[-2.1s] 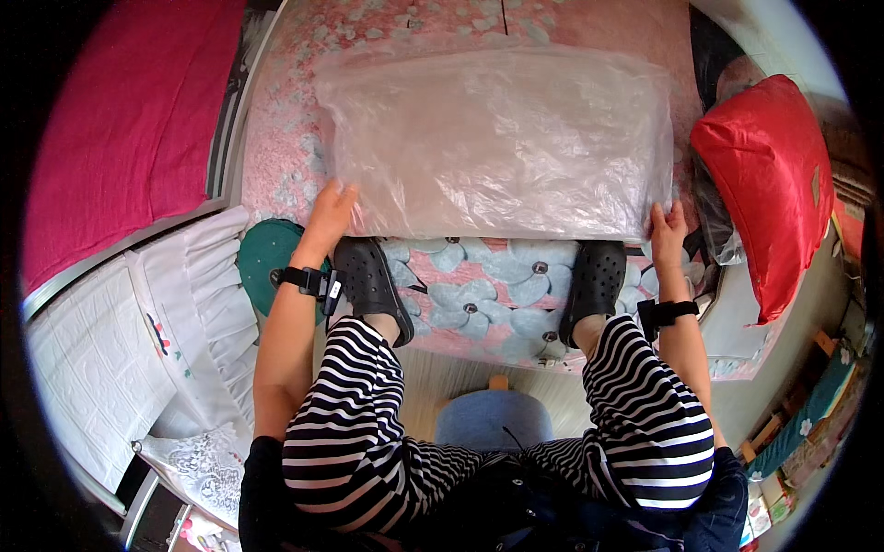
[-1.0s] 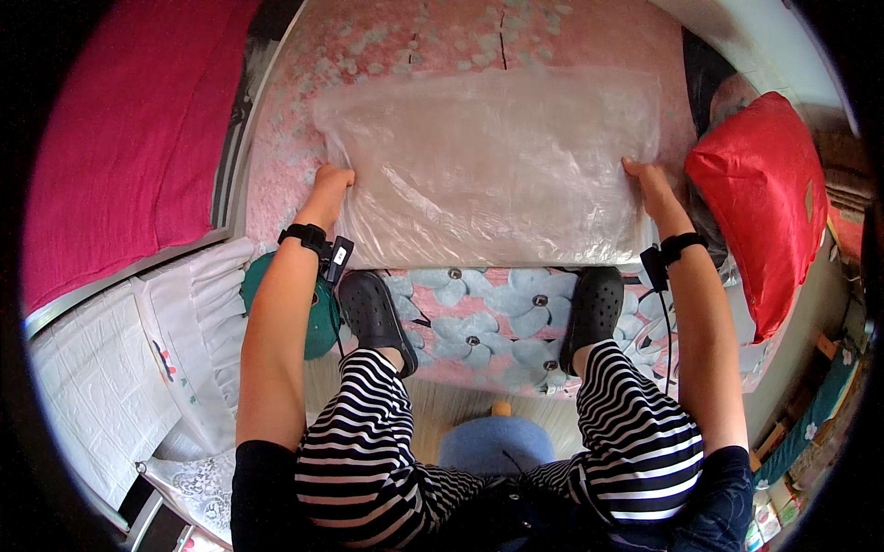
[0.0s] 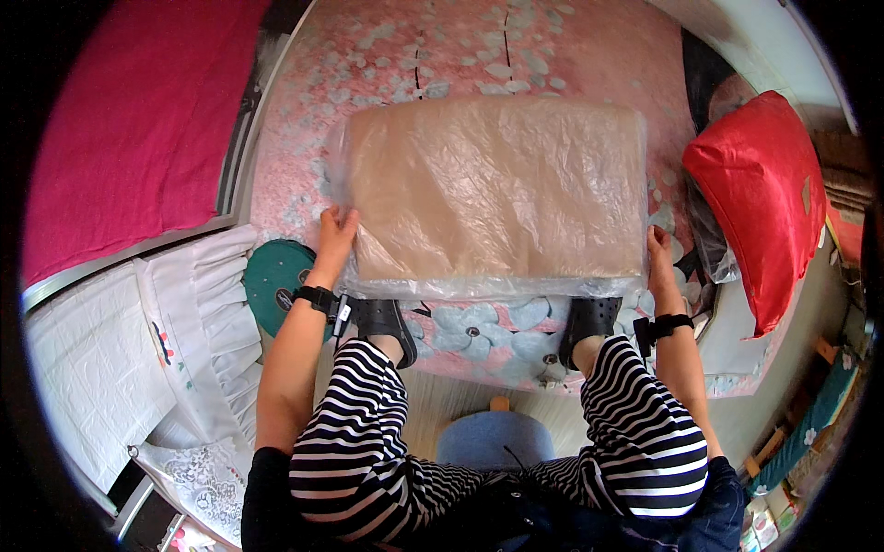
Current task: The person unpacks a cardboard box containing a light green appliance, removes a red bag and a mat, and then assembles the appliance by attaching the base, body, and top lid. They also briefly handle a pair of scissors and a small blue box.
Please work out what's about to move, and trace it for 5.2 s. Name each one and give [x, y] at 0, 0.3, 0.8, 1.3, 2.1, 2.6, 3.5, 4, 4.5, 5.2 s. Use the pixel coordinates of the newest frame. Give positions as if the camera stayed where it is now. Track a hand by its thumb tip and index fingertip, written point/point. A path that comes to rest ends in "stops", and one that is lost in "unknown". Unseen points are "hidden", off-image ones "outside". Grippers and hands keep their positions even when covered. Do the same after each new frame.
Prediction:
tan folded pad in clear plastic: [495, 193] [495, 198] [499, 183] [502, 22] [538, 16] stops
red satin bag: [760, 193] [760, 193] [760, 193] [760, 193] [760, 193] [767, 194] [595, 275] [570, 270] stops
dark grey bundle in clear plastic bag: [710, 241] [710, 241] [710, 241] [710, 241] [710, 241] [710, 241] [710, 241] [740, 189] [746, 181] [651, 193]
left hand: [356, 216]/[342, 209] [384, 251]/[381, 233] [376, 236]/[377, 211] [322, 27]/[311, 3] [387, 251]/[386, 208] [392, 246]/[379, 207] [489, 275]/[508, 202] [486, 290]/[505, 213] unknown
right hand: [648, 227]/[648, 225] [618, 249]/[623, 233] [627, 258]/[635, 223] [654, 117]/[663, 96] [615, 266]/[619, 252] [787, 301]/[774, 293] [763, 256]/[773, 257] [713, 256]/[699, 263] [705, 235]/[693, 259] [731, 209]/[731, 206]

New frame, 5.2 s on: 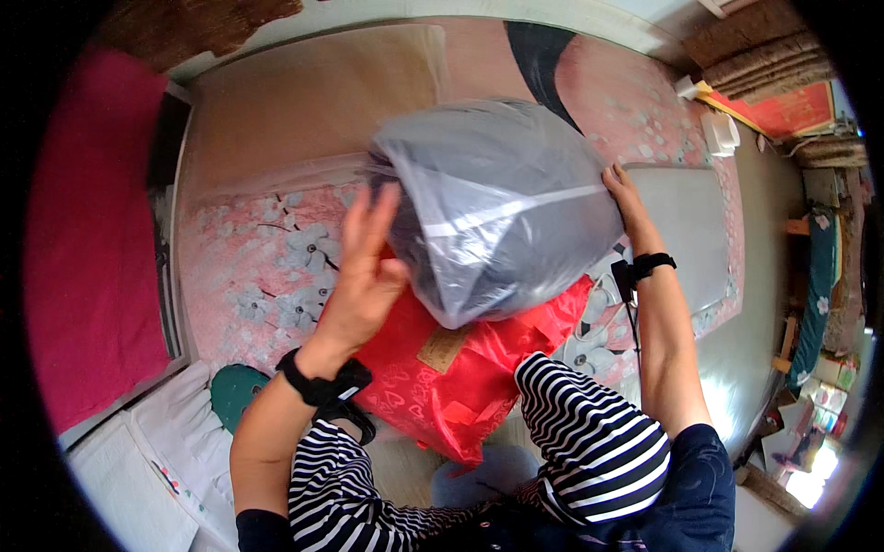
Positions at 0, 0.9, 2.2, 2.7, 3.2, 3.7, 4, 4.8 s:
red satin bag: [456, 366] [456, 366] [419, 327] [413, 349] [321, 190] [330, 214] [345, 281] [270, 37]
dark grey bundle in clear plastic bag: [495, 207] [337, 131] [365, 121] stops
left hand: [413, 266]/[401, 199] [227, 237]/[211, 206] [328, 367]/[342, 367] [305, 348]/[308, 342] [298, 314]/[285, 279] [299, 317]/[288, 280] [301, 375]/[289, 325] [264, 134]/[229, 84]
right hand: [608, 170]/[613, 165] [556, 147]/[554, 113] [552, 258]/[549, 249] [578, 191]/[552, 160] [470, 161]/[491, 108] [465, 211]/[464, 191] [494, 277]/[489, 263] [368, 106]/[357, 41]

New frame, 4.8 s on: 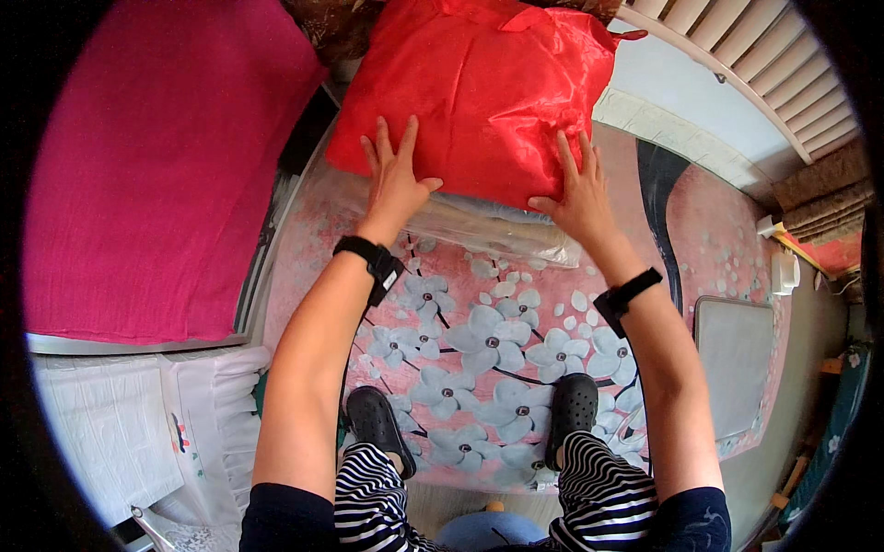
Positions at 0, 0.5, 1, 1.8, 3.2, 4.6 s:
red satin bag: [472, 97] [509, 112] [448, 240] stops
grey heating mat with corded controller: [733, 366] [733, 366] [733, 366] [716, 375] [787, 419] [762, 421]
left hand: [433, 182]/[419, 120] [465, 194]/[489, 150] [439, 286]/[448, 247] [388, 373]/[390, 356] [643, 366]/[652, 345] [239, 401]/[195, 360]
right hand: [537, 200]/[549, 140] [546, 215]/[535, 173] [572, 312]/[571, 279] [674, 446]/[669, 448] [661, 454]/[664, 450] [669, 363]/[695, 356]

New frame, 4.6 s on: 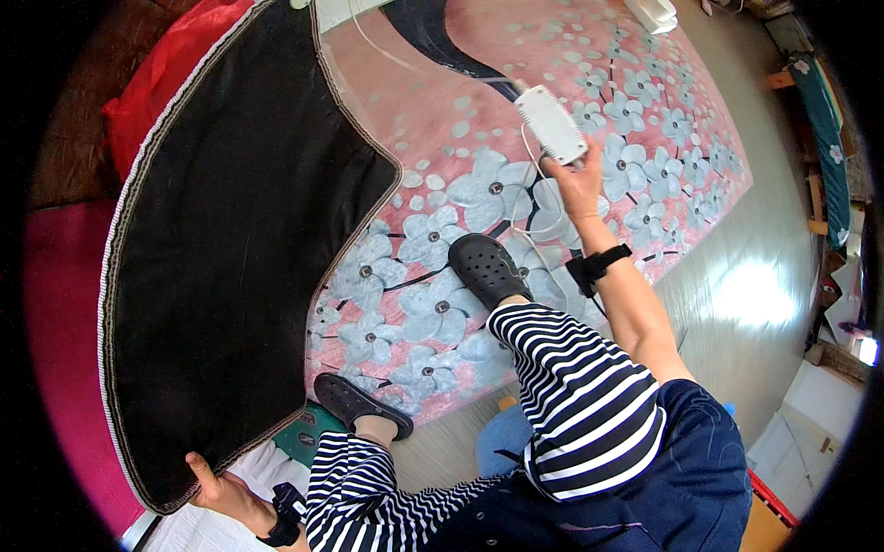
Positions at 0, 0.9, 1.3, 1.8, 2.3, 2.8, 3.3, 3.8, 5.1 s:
grey heating mat with corded controller: [235, 248] [224, 267] [351, 421] [417, 370] [507, 402] [455, 500] [442, 518] outside [227, 195]
left hand: [186, 450]/[163, 446] [192, 437]/[175, 407] [358, 497]/[338, 466] [515, 448]/[496, 422] [304, 461]/[202, 499] [292, 493]/[234, 515] outside outside [79, 327]/[78, 318]
right hand: [544, 165]/[574, 139] [536, 192]/[536, 200] [602, 45]/[588, 58] [455, 270]/[466, 245] [538, 394]/[520, 375] [583, 492]/[566, 497] [596, 505]/[571, 516] outside [220, 74]/[205, 66]

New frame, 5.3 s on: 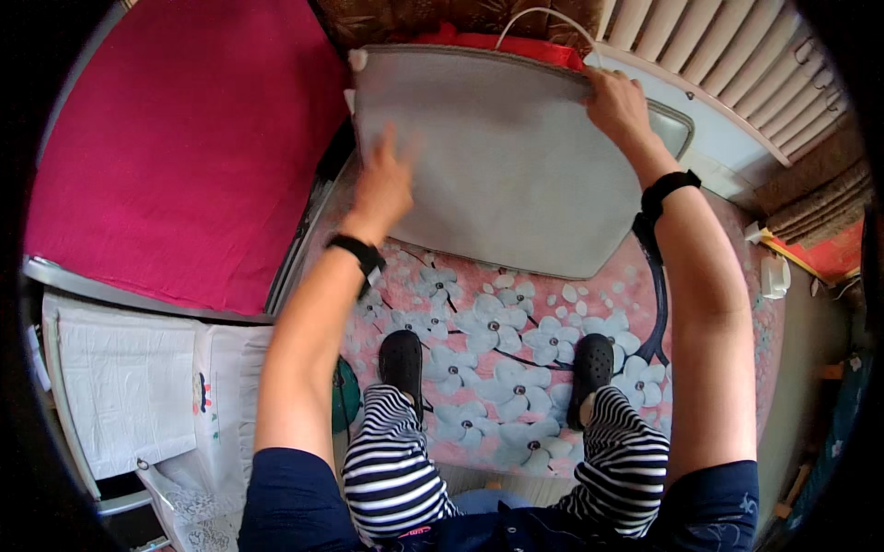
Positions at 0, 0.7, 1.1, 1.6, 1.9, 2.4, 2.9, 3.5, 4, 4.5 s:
grey heating mat with corded controller: [504, 159] [499, 158] [490, 168] [486, 171] [495, 162] [491, 165] [503, 166] [500, 185] [496, 187] [502, 172]
left hand: [398, 180]/[417, 141] [432, 275]/[436, 236] [446, 283]/[452, 241] [440, 259]/[445, 220] [441, 271]/[448, 233] [437, 241]/[453, 204] [435, 261]/[444, 222] [444, 278]/[439, 243] [437, 269]/[417, 240] [409, 291]/[394, 268]
right hand: [588, 95]/[584, 73] [600, 272]/[621, 251] [569, 268]/[599, 255] [566, 256]/[592, 258] [556, 286]/[561, 263] [531, 263]/[521, 243] [531, 287]/[519, 269] [539, 305]/[531, 276] [537, 298]/[537, 270] [553, 314]/[551, 291]

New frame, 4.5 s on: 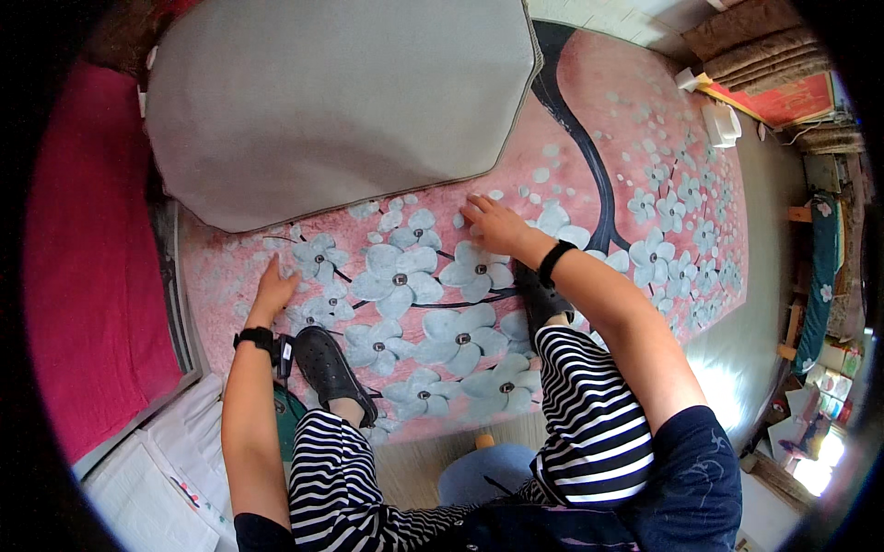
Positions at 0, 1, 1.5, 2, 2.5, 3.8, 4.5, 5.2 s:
orange-handled scissors: hidden hidden [639, 461] [639, 461] [639, 461] [615, 435] [698, 417] hidden
left hand: [299, 272]/[276, 252] [426, 492]/[425, 471] [367, 533]/[402, 487] outside/[388, 509] [296, 478]/[310, 451] unknown
right hand: [475, 236]/[463, 208] [571, 455]/[557, 445] [547, 508]/[559, 448] outside/[588, 511] [618, 402]/[623, 393] [589, 426]/[595, 430] [664, 396]/[666, 390] outside

